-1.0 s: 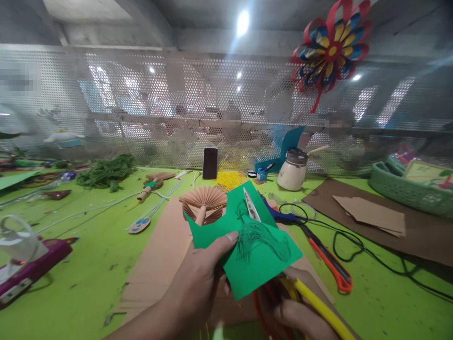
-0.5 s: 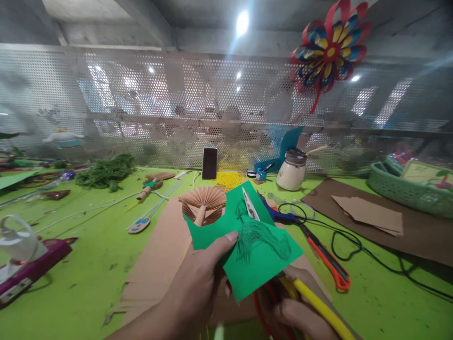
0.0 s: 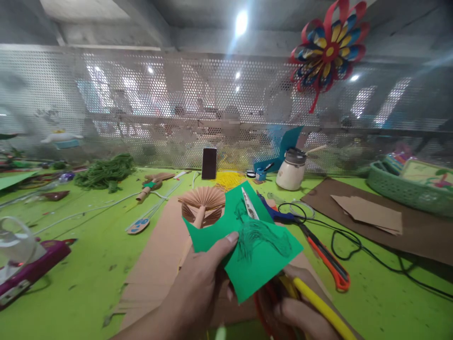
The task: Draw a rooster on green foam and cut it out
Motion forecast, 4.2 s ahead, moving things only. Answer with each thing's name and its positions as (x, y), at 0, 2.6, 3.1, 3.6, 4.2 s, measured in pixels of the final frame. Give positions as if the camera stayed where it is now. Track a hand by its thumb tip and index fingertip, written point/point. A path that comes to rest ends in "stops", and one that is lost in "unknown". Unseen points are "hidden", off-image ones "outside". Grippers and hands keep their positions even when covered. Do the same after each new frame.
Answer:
scissors with red and yellow handles: (285, 282) hidden (302, 290) (303, 291) (304, 293)

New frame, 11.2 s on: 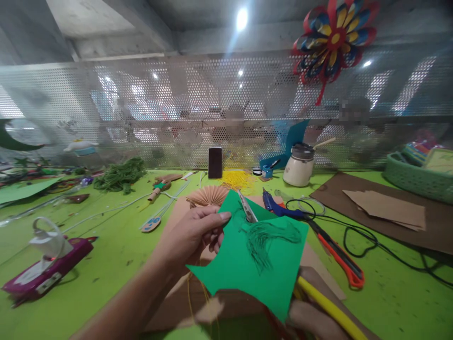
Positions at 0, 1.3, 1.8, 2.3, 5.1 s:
green foam sheet with rooster drawing: (253, 253) (260, 233) (257, 235) (257, 237) (262, 242)
left hand: (233, 212)/(227, 227) (249, 225)/(244, 212) (247, 223)/(245, 206) (252, 231)/(244, 206) (249, 231)/(249, 212)

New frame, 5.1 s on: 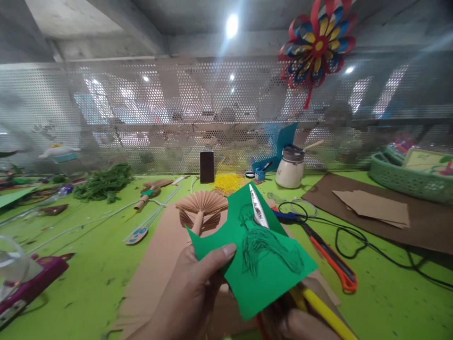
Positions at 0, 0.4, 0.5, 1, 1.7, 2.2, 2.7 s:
green foam sheet with rooster drawing: (253, 252) (247, 248) (239, 246) (226, 233) (234, 213) (223, 214) (216, 218)
scissors with red and yellow handles: (294, 295) (290, 292) (289, 291) (271, 274) (271, 255) (266, 270) (268, 277)
left hand: (239, 242)/(240, 220) (232, 236)/(234, 235) (229, 229)/(228, 232) (223, 219)/(222, 214) (207, 203)/(223, 204) (230, 220)/(232, 222) (222, 222)/(225, 226)

